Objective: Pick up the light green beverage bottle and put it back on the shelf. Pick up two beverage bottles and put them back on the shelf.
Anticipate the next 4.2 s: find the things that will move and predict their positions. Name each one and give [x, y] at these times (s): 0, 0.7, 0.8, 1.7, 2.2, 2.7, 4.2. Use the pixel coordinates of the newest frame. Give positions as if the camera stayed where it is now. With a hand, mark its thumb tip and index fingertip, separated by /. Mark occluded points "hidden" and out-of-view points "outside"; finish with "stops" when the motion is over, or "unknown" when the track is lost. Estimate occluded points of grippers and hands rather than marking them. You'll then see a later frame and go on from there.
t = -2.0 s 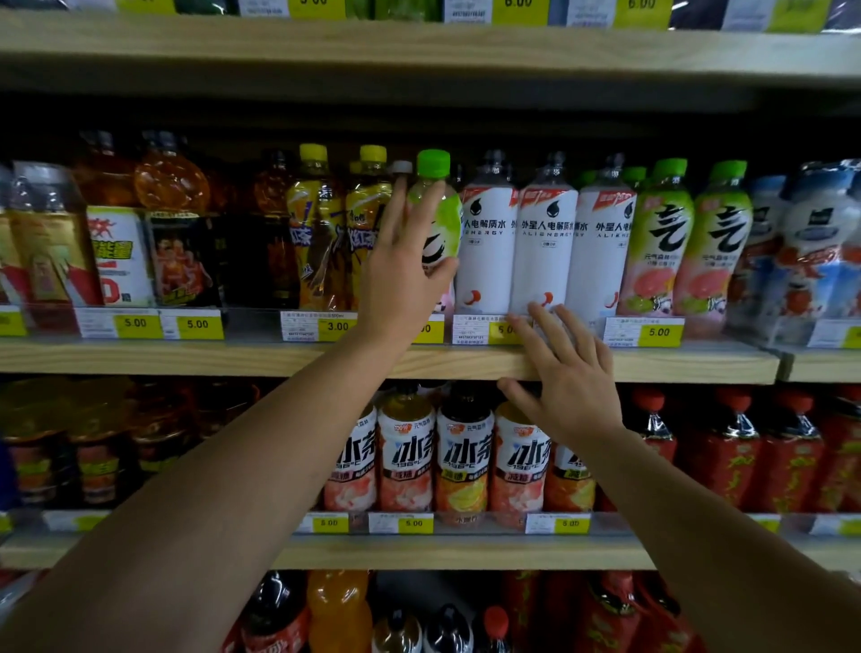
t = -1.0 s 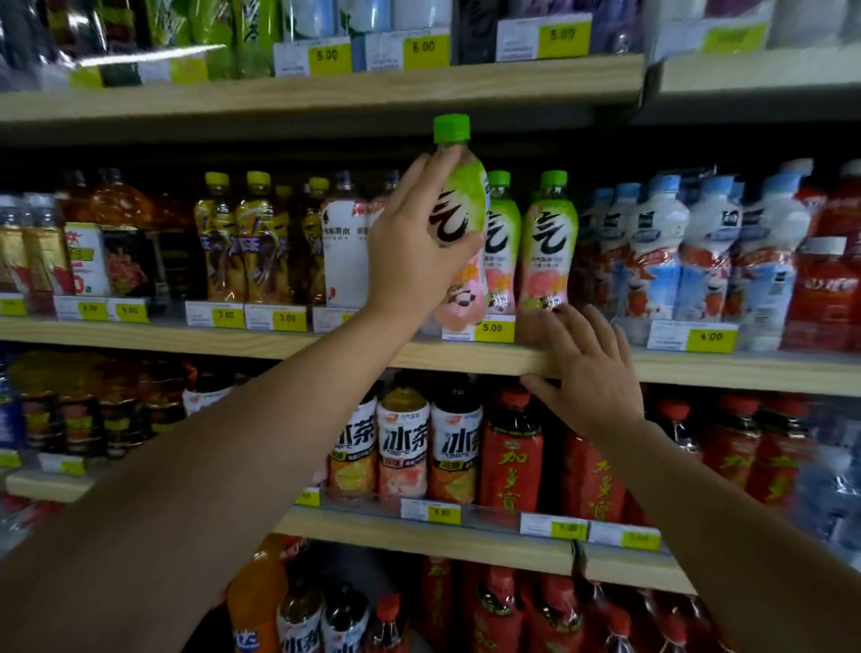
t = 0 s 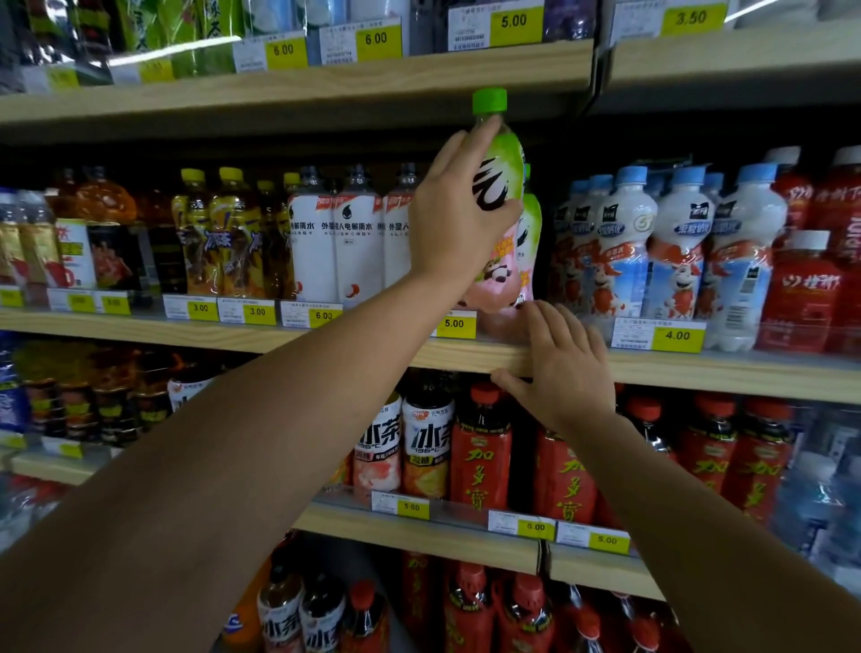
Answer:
light green bottle with pink base: [494, 202] [511, 212] [514, 226] [514, 246] [499, 282] [499, 282] hidden
left hand: [517, 203]/[489, 125] [536, 214]/[508, 144] [537, 229]/[513, 159] [531, 252]/[510, 191] [403, 398]/[391, 353] [281, 491]/[275, 451] [220, 522]/[223, 485]
right hand: [494, 367]/[532, 299] [512, 369]/[550, 304] [511, 369]/[550, 304] [511, 371]/[547, 304] [451, 418]/[467, 373] [347, 479]/[362, 443] [266, 576]/[279, 562]

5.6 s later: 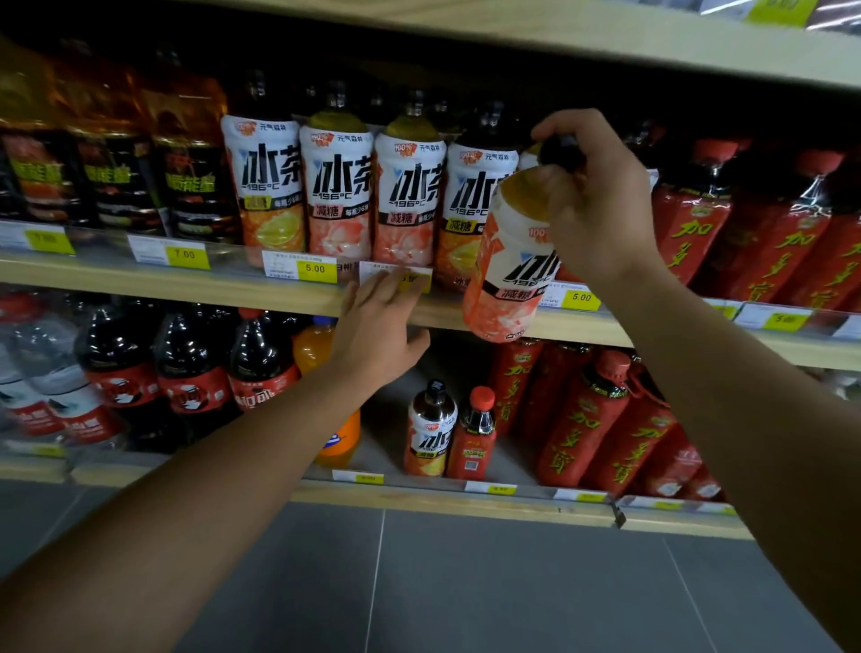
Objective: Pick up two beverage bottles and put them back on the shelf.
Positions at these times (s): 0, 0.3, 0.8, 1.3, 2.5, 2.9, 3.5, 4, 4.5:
peach iced tea bottle: [519, 249] [514, 247] [518, 238] [601, 194] [543, 207] [544, 206] [540, 218] stops
left hand: [422, 336]/[417, 285] [422, 343]/[414, 284] [423, 342]/[413, 280] [457, 338]/[457, 276] [446, 346]/[450, 300] [443, 348]/[453, 292] [395, 360]/[392, 299] [379, 352]/[376, 299] [381, 354]/[379, 300]
right hand: [550, 175]/[538, 135] [517, 188]/[567, 139] [482, 252]/[574, 177] [558, 220]/[672, 123] [514, 209]/[589, 142] [516, 228]/[584, 153] [482, 369]/[496, 333] [421, 397]/[434, 373] [426, 391]/[432, 371]

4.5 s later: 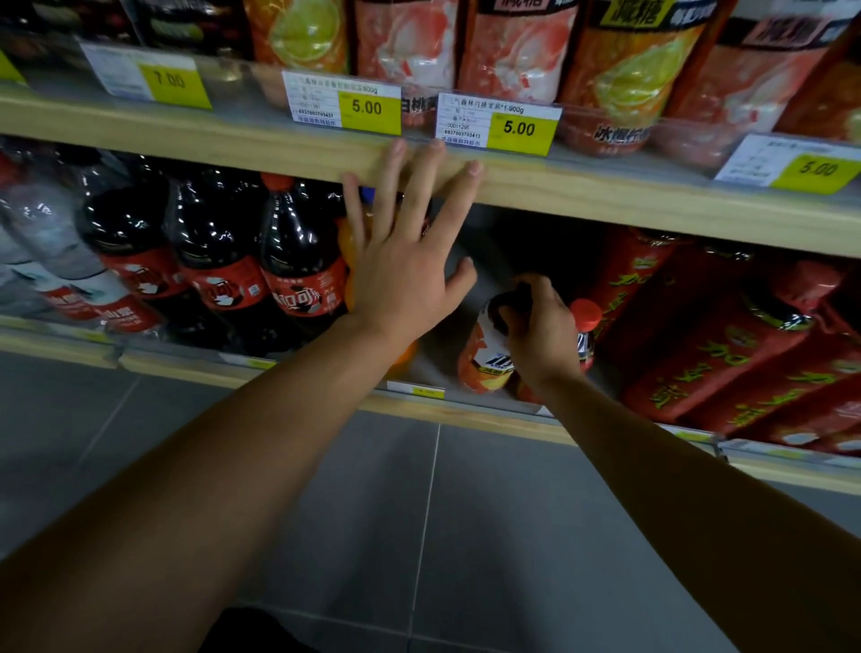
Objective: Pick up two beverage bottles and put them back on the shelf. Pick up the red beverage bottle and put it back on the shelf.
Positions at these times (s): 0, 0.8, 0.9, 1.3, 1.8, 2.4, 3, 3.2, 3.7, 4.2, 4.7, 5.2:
lemon iced tea bottle: [492, 345] outside outside outside outside outside outside outside outside outside outside outside
left hand: [459, 250]/[464, 166] [664, 255]/[658, 165] [701, 254]/[703, 163] [716, 258]/[707, 175] [667, 273]/[695, 184] [657, 274]/[693, 186] [657, 275]/[697, 177] [659, 273]/[705, 171] [643, 281]/[696, 176] [661, 276]/[710, 168] [657, 276]/[709, 166] [683, 278]/[709, 182]
right hand: [512, 304]/[521, 276] outside outside outside outside outside unknown

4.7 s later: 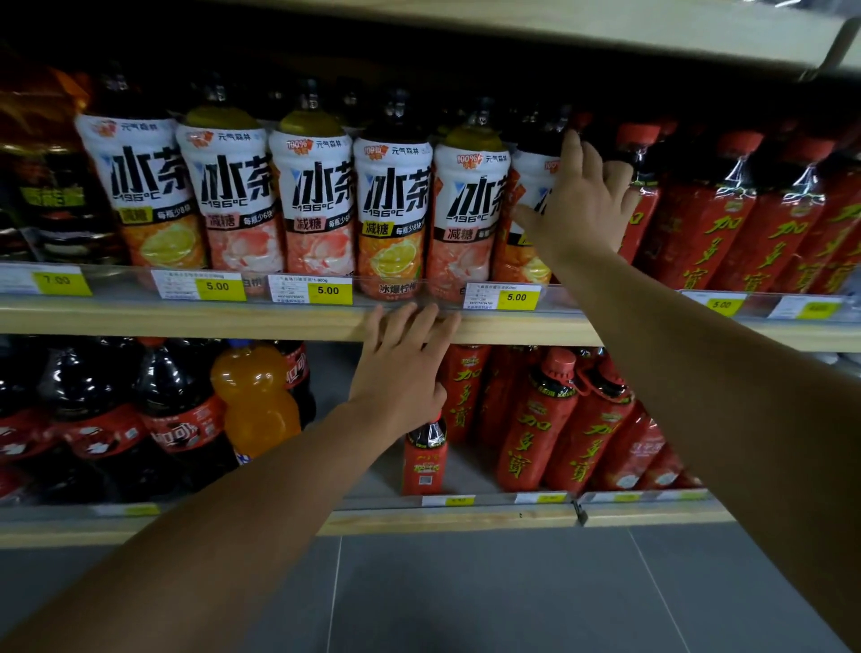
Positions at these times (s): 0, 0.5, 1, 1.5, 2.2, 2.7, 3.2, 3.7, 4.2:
red herbal tea bottle: [425, 456] [425, 456] [425, 456] [430, 444] [434, 447] [493, 451] [589, 433] [611, 400] [674, 336]
left hand: [443, 374]/[451, 303] [456, 374]/[455, 312] [457, 426]/[441, 380] [444, 449]/[412, 397] [438, 418]/[422, 390] [503, 405]/[497, 371] [603, 387]/[593, 351] [640, 414]/[608, 353] [662, 331]/[629, 277]
right hand: [518, 203]/[577, 128] [542, 303]/[561, 244] [537, 378]/[542, 317] [527, 367]/[545, 317] [522, 371]/[547, 317] [555, 442]/[560, 375] [579, 491]/[625, 385] [593, 453]/[675, 365] [639, 389]/[753, 299]

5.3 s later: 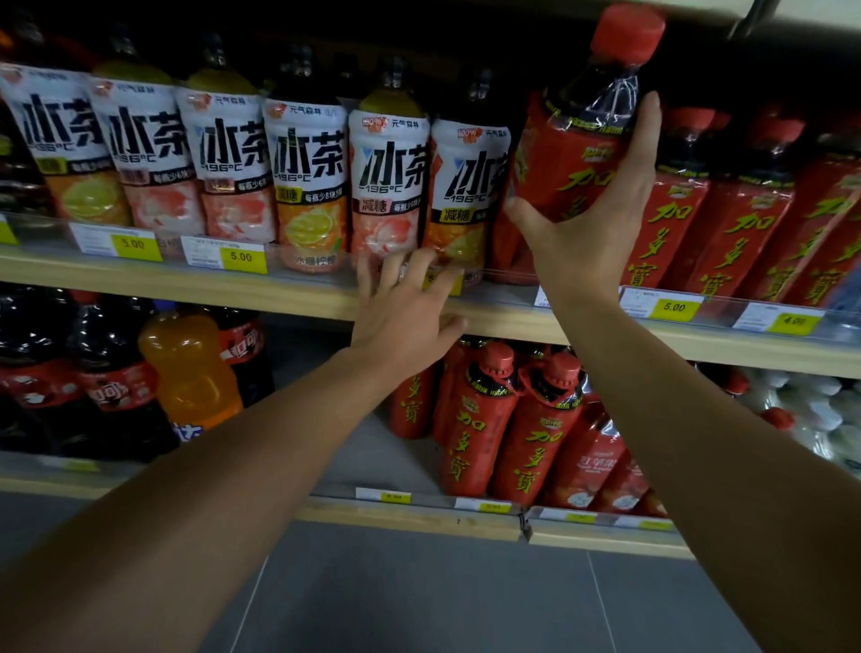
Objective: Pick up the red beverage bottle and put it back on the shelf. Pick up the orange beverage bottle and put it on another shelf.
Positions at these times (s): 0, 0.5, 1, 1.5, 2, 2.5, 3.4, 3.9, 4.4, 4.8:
red herbal tea bottle: [572, 155] [539, 186] [538, 193] [538, 202] stops
large orange soda bottle: [191, 377] [191, 377] [191, 377] [191, 377] [191, 377] [191, 377] [239, 390] [311, 403] [326, 403] [319, 381]
left hand: [461, 319]/[451, 267] [457, 319]/[449, 265] [456, 322]/[445, 266] [430, 338]/[413, 284] [272, 408]/[245, 356] [112, 422]/[96, 373] [196, 437]/[176, 373] [286, 462]/[281, 376] [299, 445]/[300, 374] [301, 441]/[271, 362]
right hand: [514, 199]/[645, 118] [497, 220]/[596, 145] [506, 235]/[591, 143] [493, 342]/[518, 266] [330, 425]/[337, 356] [174, 416]/[204, 361] [210, 385]/[255, 321] [315, 397]/[366, 361] [334, 389]/[394, 365] [291, 372]/[356, 341]

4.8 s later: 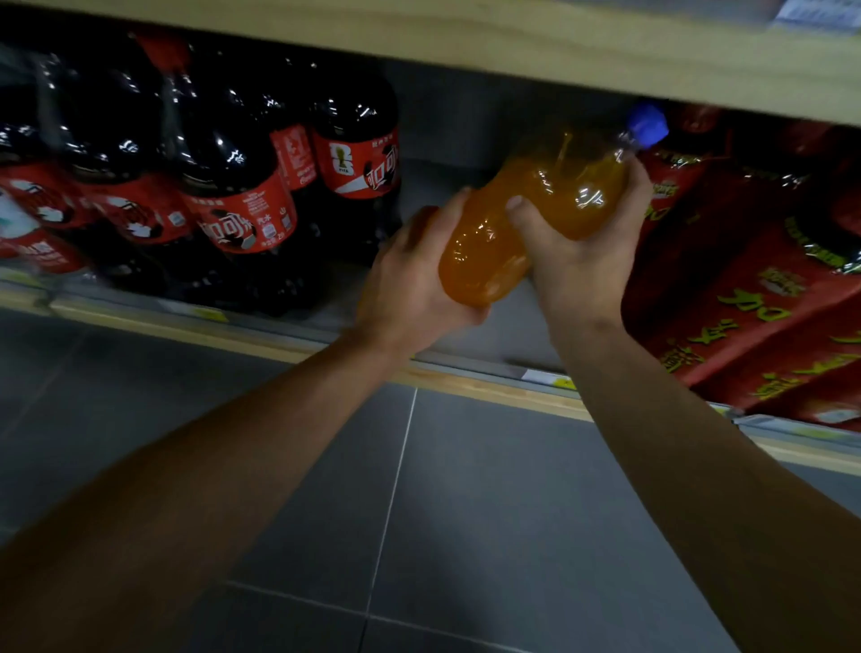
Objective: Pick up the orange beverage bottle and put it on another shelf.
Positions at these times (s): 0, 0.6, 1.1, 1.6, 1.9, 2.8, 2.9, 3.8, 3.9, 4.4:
large orange soda bottle: [509, 229] [444, 432] [447, 441] [416, 422] [414, 433] hidden hidden hidden hidden hidden
left hand: [491, 315]/[455, 194] [451, 505]/[406, 404] [438, 526]/[404, 421] [421, 502]/[372, 402] [420, 512]/[374, 408] unknown
right hand: [510, 210]/[610, 161] [438, 425]/[523, 368] [448, 416]/[518, 372] [405, 406]/[470, 346] [408, 403]/[463, 348] unknown

